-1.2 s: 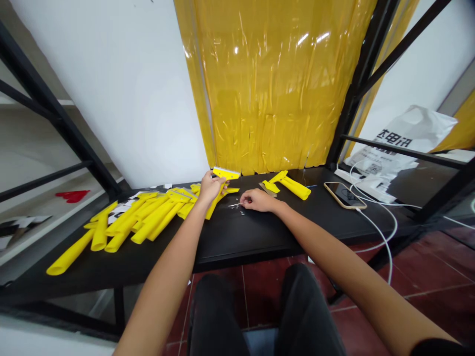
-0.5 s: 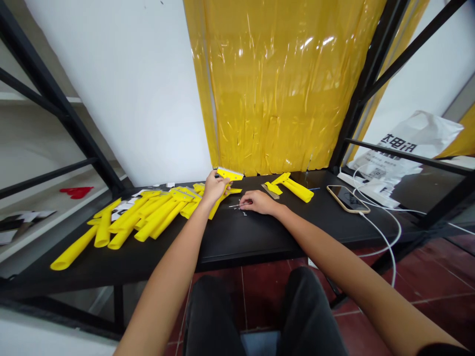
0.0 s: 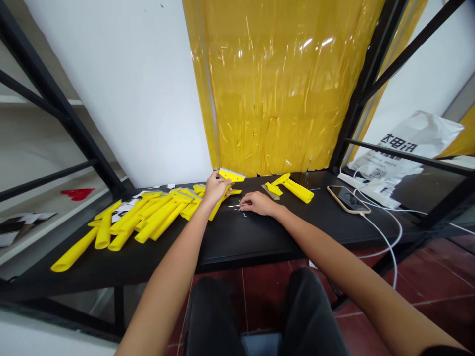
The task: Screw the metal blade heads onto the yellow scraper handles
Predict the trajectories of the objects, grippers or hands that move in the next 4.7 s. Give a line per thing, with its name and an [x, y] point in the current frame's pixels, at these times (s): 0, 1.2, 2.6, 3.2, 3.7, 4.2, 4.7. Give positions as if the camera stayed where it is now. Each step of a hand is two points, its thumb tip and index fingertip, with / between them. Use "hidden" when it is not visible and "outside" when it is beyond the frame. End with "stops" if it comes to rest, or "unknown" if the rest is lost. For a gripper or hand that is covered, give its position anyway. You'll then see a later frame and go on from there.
yellow scraper with metal blade: [224, 192] [229, 192] [245, 199] [245, 198] [240, 199] stops
small thin screwdriver: [237, 206] [257, 170] [261, 178] [261, 177] stops
left hand: [232, 181]/[226, 171] [240, 180]/[238, 184] [253, 180]/[254, 186] [256, 181]/[255, 186] [247, 179]/[249, 182] stops
right hand: [241, 209]/[239, 208] [251, 177]/[252, 174] [251, 184]/[255, 181] [252, 183]/[255, 183] [250, 182]/[253, 179] [250, 182]/[253, 180] [254, 177]/[256, 179]

